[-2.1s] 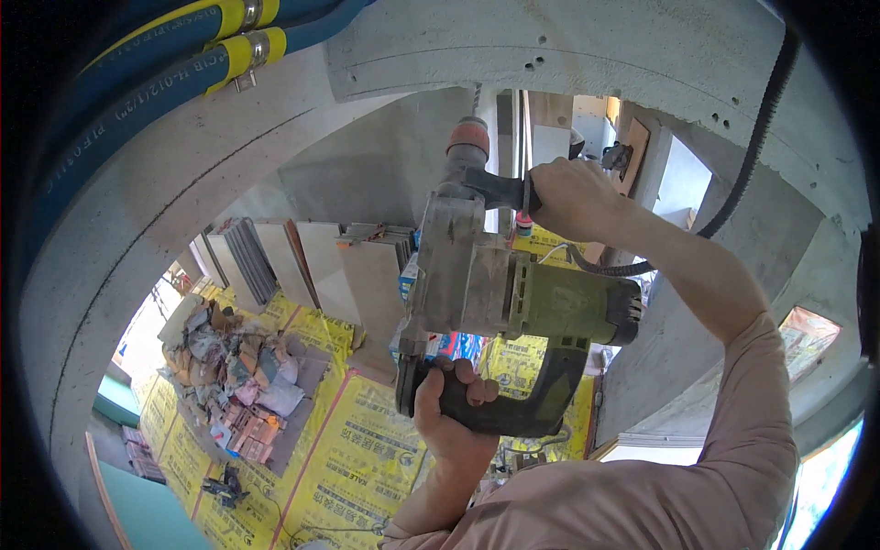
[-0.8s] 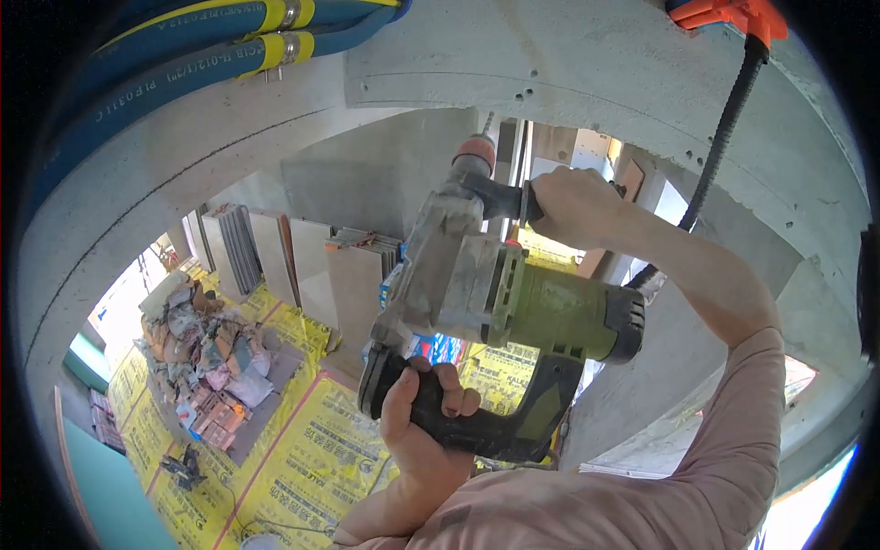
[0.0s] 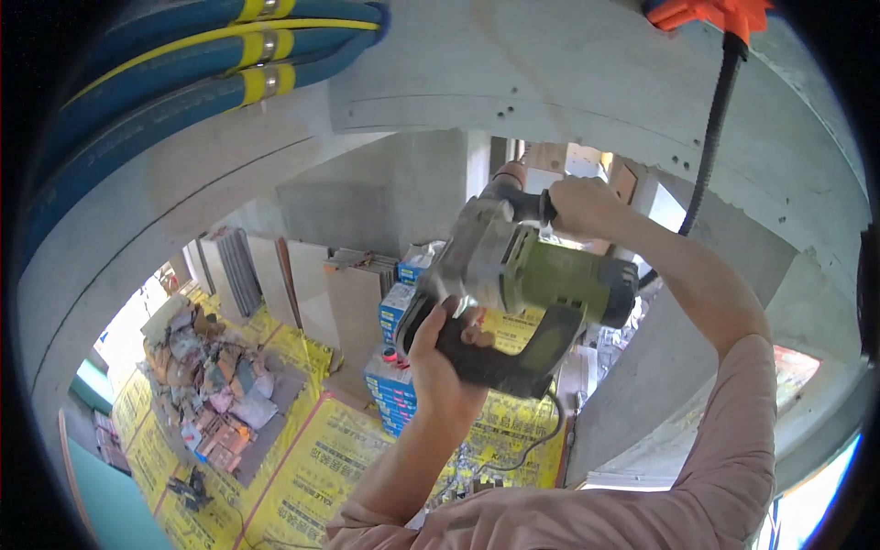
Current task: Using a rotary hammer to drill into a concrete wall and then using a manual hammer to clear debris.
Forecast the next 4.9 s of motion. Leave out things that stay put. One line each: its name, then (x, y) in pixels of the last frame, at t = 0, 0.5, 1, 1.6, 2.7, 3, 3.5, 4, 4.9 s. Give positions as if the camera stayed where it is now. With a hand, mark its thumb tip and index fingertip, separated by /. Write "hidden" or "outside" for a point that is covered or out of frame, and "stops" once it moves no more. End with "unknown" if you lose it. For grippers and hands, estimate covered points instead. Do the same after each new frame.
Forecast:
green and grey rotary hammer drill: (509, 268) (482, 328) (499, 309) (499, 300) (494, 322) (502, 305) (494, 323) (450, 392) (473, 433)
left hand: (437, 310)/(451, 309) (392, 410)/(412, 404) (404, 396)/(425, 393) (385, 382)/(417, 379) (406, 405)/(429, 401) (412, 388)/(437, 384) (440, 339)/(434, 308) (469, 372)/(453, 358) (474, 426)/(458, 404)
right hand: (559, 214)/(567, 208) (543, 251)/(552, 237) (559, 237)/(569, 224) (552, 228)/(567, 217) (552, 239)/(564, 226) (552, 223)/(560, 211) (531, 276)/(537, 269) (488, 390)/(485, 395) (445, 390)/(452, 399)

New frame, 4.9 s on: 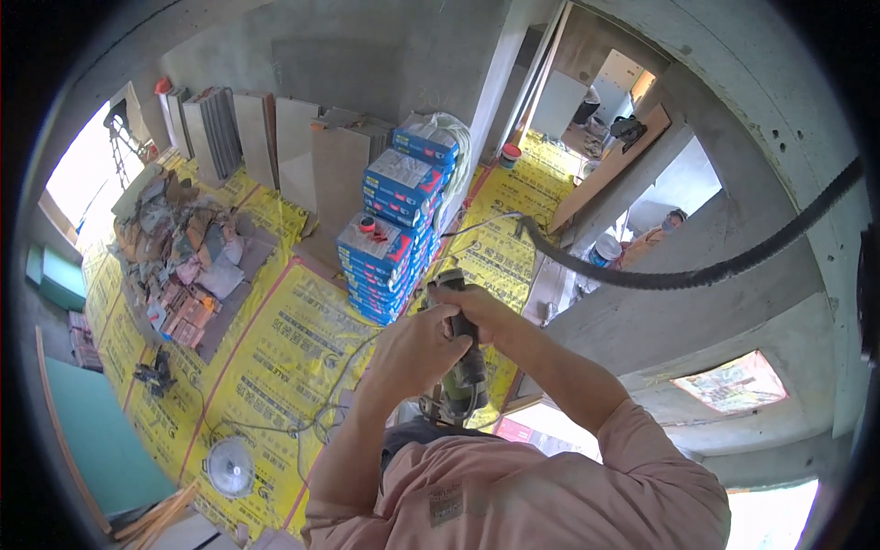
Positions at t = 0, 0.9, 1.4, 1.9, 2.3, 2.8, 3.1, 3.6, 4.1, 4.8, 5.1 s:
green and grey rotary hammer drill: (458, 351) (457, 222) (563, 199) (546, 167) (513, 140) (485, 120) (479, 114) (444, 95) (448, 112) (474, 124) (437, 103)
left hand: (463, 345)/(447, 311) (394, 199)/(385, 199) (524, 145)/(509, 128) (491, 115)/(464, 107) (459, 94)/(435, 84) (420, 76)/(403, 63) (418, 71)/(398, 59) (380, 55)/(366, 47) (383, 76)/(369, 63) (410, 80)/(397, 67) (373, 66)/(363, 52)
right hand: (433, 290)/(439, 302) (550, 260)/(538, 233) (621, 272)/(601, 257) (596, 216)/(583, 207) (569, 198)/(555, 188) (543, 173)/(530, 165) (534, 163)/(521, 154) (506, 140)/(495, 137) (514, 156)/(496, 146) (534, 173)/(521, 165) (495, 152)/(480, 144)

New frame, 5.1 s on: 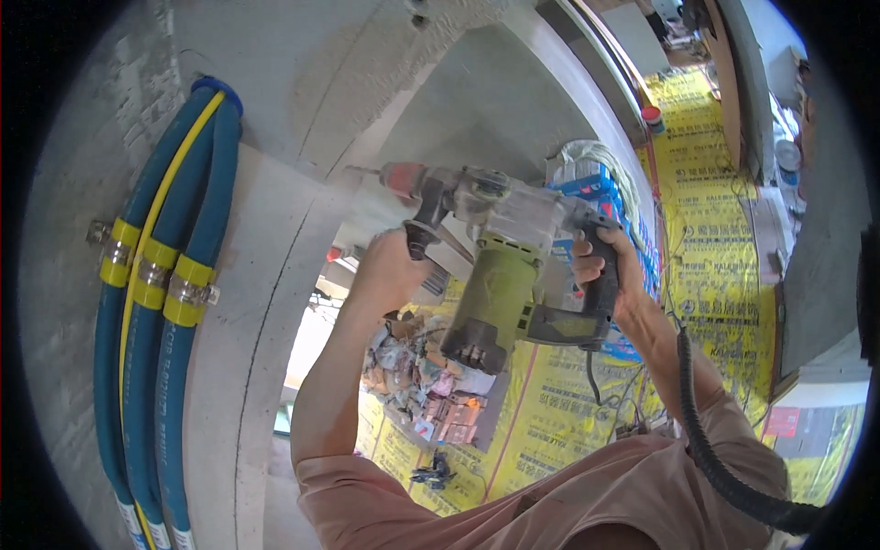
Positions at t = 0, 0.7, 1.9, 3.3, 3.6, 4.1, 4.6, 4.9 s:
green and grey rotary hammer drill: (512, 241) (535, 262) (579, 249) (510, 206) (508, 240) (483, 245) (485, 237) (508, 243)
left hand: (431, 261)/(416, 252) (443, 271)/(428, 260) (480, 246)/(464, 233) (425, 213)/(415, 201) (418, 239)/(404, 227) (410, 239)/(402, 222) (407, 232)/(395, 219) (418, 235)/(408, 220)
right hand: (604, 234)/(585, 237) (630, 255)/(608, 256) (684, 256)/(661, 256) (604, 183)/(589, 188) (605, 233)/(588, 235) (588, 239)/(571, 242) (577, 228)/(560, 230) (601, 241)/(583, 243)

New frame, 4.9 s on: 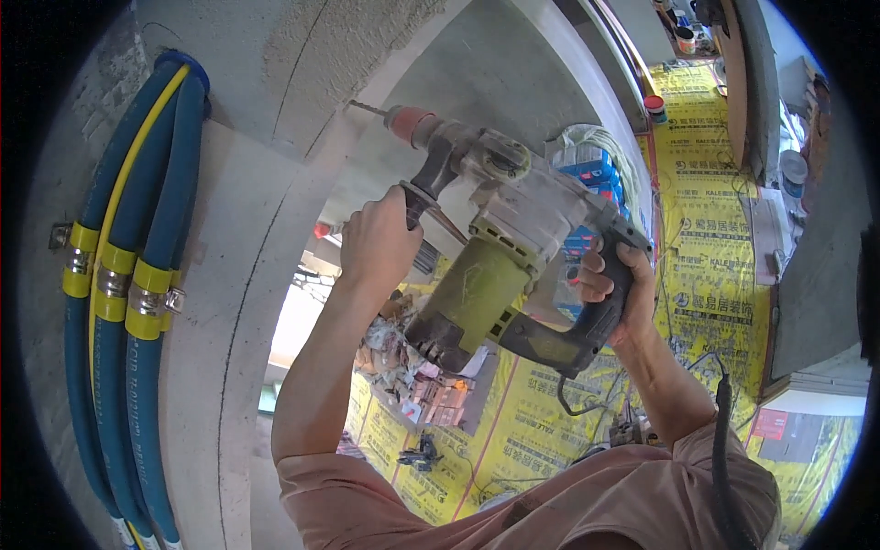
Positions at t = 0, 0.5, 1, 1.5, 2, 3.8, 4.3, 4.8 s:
green and grey rotary hammer drill: (512, 236) (514, 228) (494, 183) (483, 184) (494, 168) (632, 191) (612, 381) (597, 447)
left hand: (407, 224)/(395, 207) (414, 215)/(400, 197) (409, 188)/(398, 170) (402, 190)/(392, 174) (405, 174)/(398, 159) (518, 183)/(501, 163) (573, 403)/(565, 399) (559, 463)/(558, 453)
right hand: (618, 241)/(598, 242) (625, 238)/(603, 241) (605, 185)/(585, 187) (593, 182)/(575, 184) (601, 172)/(584, 174) (737, 216)/(703, 202) (649, 378)/(641, 375) (703, 427)/(703, 428)

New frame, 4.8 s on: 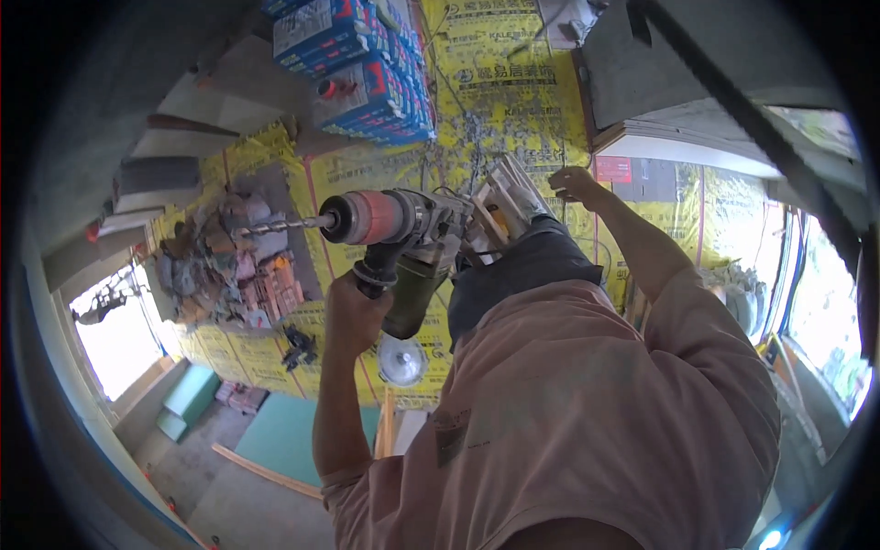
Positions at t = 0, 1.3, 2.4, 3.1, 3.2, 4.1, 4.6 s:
green and grey rotary hammer drill: (424, 247) (411, 258) (426, 322) (430, 248) (429, 252) (427, 236) (426, 237)
claw hammer with wooden handle: hidden hidden hidden (491, 78) (428, 16) hidden hidden
left hand: (389, 292)/(380, 280) (375, 308)/(357, 302) (433, 328)/(418, 333) (407, 280)/(394, 293) (408, 279)/(395, 293) (396, 280)/(388, 285) (402, 275)/(391, 282)
right hand: (547, 179)/(546, 181) (506, 234)/(504, 234) (500, 268)/(501, 271) (458, 71)/(464, 69) (414, 21)/(418, 24) unknown

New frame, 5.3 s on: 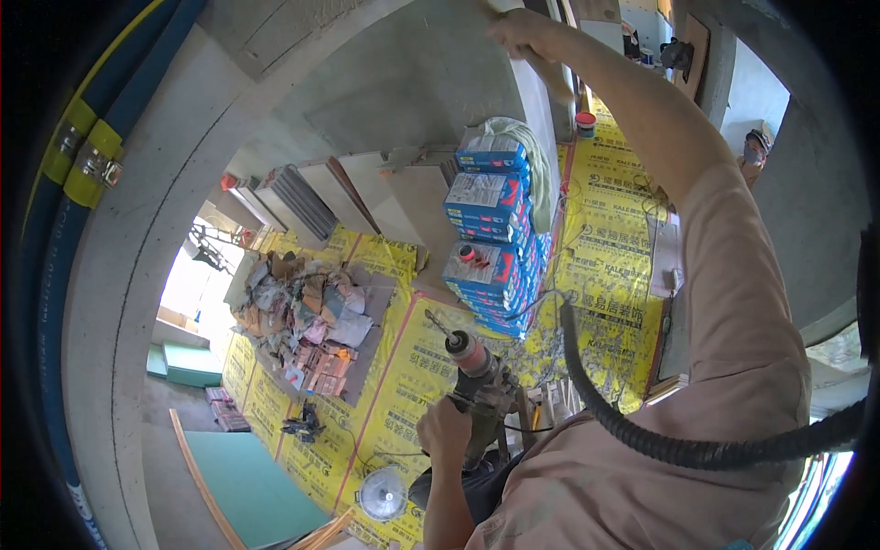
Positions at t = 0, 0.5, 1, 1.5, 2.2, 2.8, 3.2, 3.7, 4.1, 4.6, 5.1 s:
claw hammer with wooden handle: (512, 27) (524, 29) (493, 25) (473, 45) (493, 63) (454, 51) (467, 121) (592, 109) (614, 100) (593, 102) (541, 86)
right hand: (499, 15)/(504, 23) (504, 23)/(513, 31) (493, 49)/(499, 50) (473, 68)/(482, 66) (459, 51)/(456, 54) (450, 31)/(446, 41) (476, 143)/(482, 155) (582, 101)/(587, 117) (605, 108)/(604, 120) (597, 108)/(598, 121) (549, 107)/(557, 116)

